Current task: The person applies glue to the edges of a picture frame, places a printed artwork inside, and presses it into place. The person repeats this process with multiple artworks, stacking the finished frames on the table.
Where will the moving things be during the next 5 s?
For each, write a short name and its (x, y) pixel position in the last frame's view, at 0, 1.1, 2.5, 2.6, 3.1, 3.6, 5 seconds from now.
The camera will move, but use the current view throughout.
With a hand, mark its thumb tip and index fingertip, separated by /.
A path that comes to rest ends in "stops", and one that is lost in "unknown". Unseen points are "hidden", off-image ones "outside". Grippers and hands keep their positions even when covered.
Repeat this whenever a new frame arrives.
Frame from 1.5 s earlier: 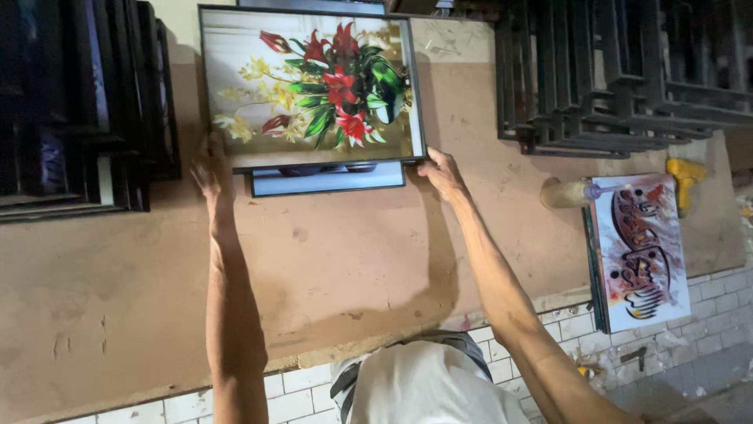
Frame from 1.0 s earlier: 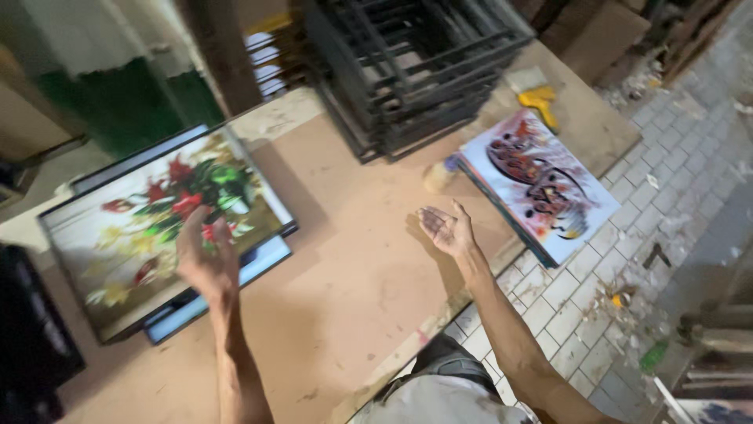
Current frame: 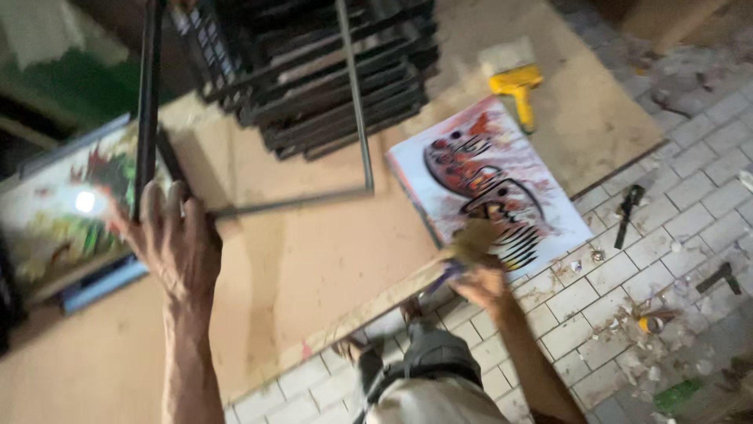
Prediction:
black rectangular frame: (259, 88) (301, 275) (314, 273) (313, 270) (314, 270) (311, 277) (300, 280)
glue bottle with purple nozzle: (473, 245) (351, 247) (275, 294) (264, 281) (224, 263) (340, 192) (360, 286)
left hand: (190, 211)/(191, 214) (263, 366)/(236, 377) (310, 363)/(286, 365) (312, 364)/(289, 365) (309, 360)/(291, 363) (302, 370)/(298, 369) (285, 383)/(282, 378)
right hand: (485, 260)/(459, 247) (358, 266)/(338, 241) (275, 315)/(264, 285) (262, 301)/(253, 275) (216, 278)/(205, 251) (332, 211)/(329, 183) (363, 309)/(347, 279)

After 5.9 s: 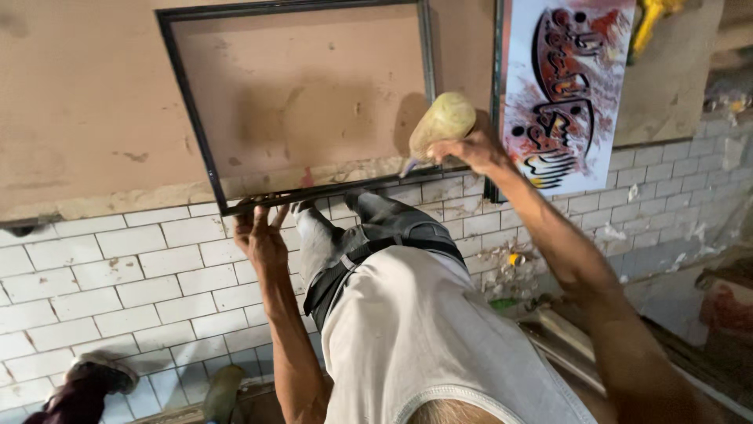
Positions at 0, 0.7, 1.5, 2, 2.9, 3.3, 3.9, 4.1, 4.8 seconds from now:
glue bottle with purple nozzle: (441, 126) (373, 18) (514, 20) outside outside stops
Arabic calligraphy print: (565, 94) (565, 94) (565, 94) (565, 94) (538, 100) (540, 97) (554, 97) stops
left hand: (262, 208)/(249, 194) (250, 203)/(240, 192) (244, 205)/(238, 197) (242, 222)/(247, 218) (470, 193)/(480, 150) (472, 207)/(499, 160) (485, 209)/(504, 152) (489, 204)/(505, 148) (499, 163)/(504, 135)
right hand: (430, 148)/(428, 129) (369, 51)/outside (502, 20)/(503, 0) outside (579, 177)/(587, 177) (563, 192)/(574, 180) (518, 39)/outside (492, 2)/outside outside

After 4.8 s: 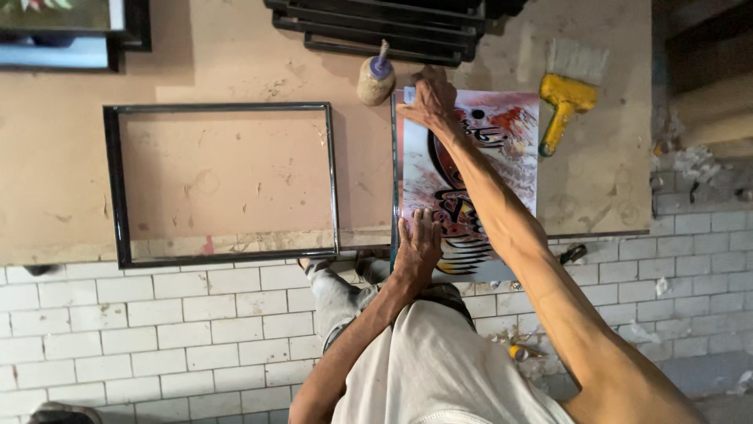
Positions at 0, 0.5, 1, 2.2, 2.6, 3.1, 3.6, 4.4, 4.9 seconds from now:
black rectangular frame: (224, 184) (224, 184) (224, 184) (224, 184) (224, 184) (227, 178) (243, 182) (245, 183) (121, 124)
Arabic calligraphy print: (471, 185) (484, 185) (469, 180) (203, 212) (220, 175) (213, 176) (233, 180) (236, 182) (102, 123)
left hand: (432, 245)/(434, 218) (436, 238)/(427, 194) (385, 222)/(388, 225) (136, 270)/(130, 257) (157, 231)/(142, 219) (158, 237)/(146, 224) (177, 251)/(160, 241) (158, 237)/(156, 249) (86, 243)/(93, 236)
right hand: (391, 101)/(407, 73) (410, 89)/(424, 65) outside (343, 244)/(358, 219) (343, 202)/(359, 176) (335, 207)/(348, 181) (352, 243)/(376, 218) (369, 246)/(381, 225) (327, 162)/(325, 140)

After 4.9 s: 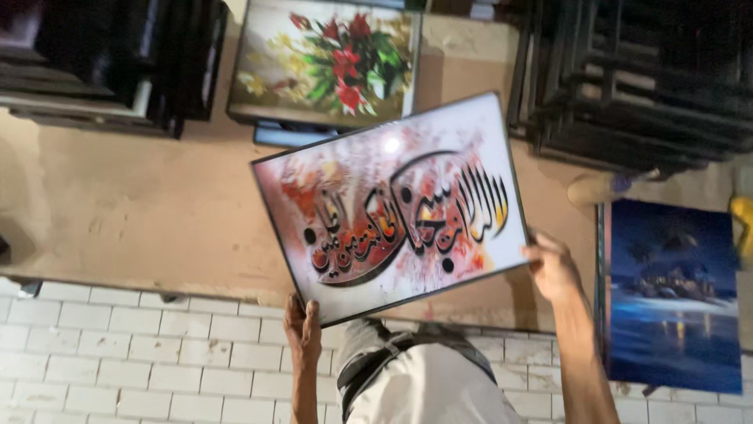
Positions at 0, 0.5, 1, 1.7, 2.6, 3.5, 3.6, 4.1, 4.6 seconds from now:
black rectangular frame: (393, 208) (325, 97) (317, 53) (320, 60) (495, 93) stops
glue bottle with purple nozzle: (597, 188) (597, 188) (597, 188) (597, 188) (597, 188) (597, 188) (597, 188) (604, 191) (668, 296)
Arabic calligraphy print: (393, 208) (316, 91) (303, 44) (317, 59) (495, 93) stops
black rectangular frame: hidden hidden hidden hidden hidden (713, 57) (713, 57) (725, 24) (614, 142)
left hand: (313, 298)/(312, 291) (336, 212)/(327, 198) (392, 165)/(380, 160) (370, 143)/(359, 139) (647, 101)/(657, 83) (594, 264)/(590, 268) (545, 230)/(582, 214) (616, 62)/(630, 54) (475, 208)/(500, 202)
right hand: (527, 253)/(517, 230) (429, 18)/(428, 23) outside (525, 240)/(526, 226) (650, 260)/(612, 232) (638, 284)/(591, 248) (625, 280)/(582, 250) (624, 187)/(588, 164) (678, 313)/(660, 285)

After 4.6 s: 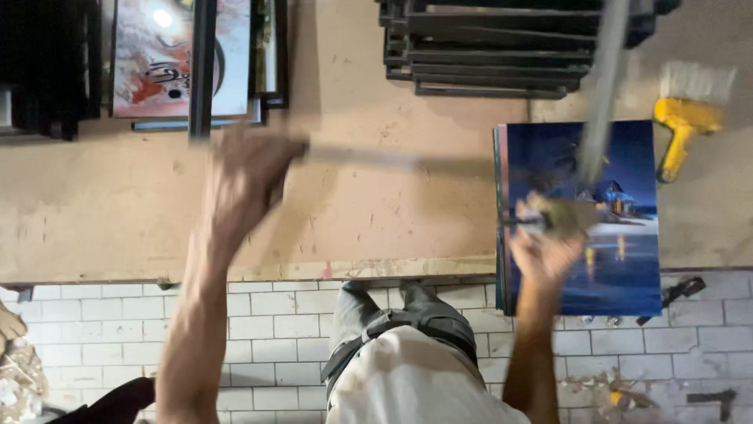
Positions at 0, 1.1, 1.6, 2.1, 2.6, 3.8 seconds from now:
glue bottle with purple nozzle: (553, 219) (336, 213) (333, 232) (332, 206) (319, 128) (495, 155)
black rectangular frame: (406, 59) (378, 194) (379, 195) (381, 196) (385, 198) (382, 202)
left hand: (278, 156)/(297, 146) (324, 264)/(295, 254) (330, 267)/(303, 263) (333, 270)/(300, 264) (334, 270)/(307, 269) (318, 270)/(278, 260)
right hand: (573, 236)/(558, 209) (353, 230)/(349, 196) (346, 250)/(342, 215) (342, 222)/(346, 191) (331, 140)/(334, 115) (484, 163)/(507, 134)

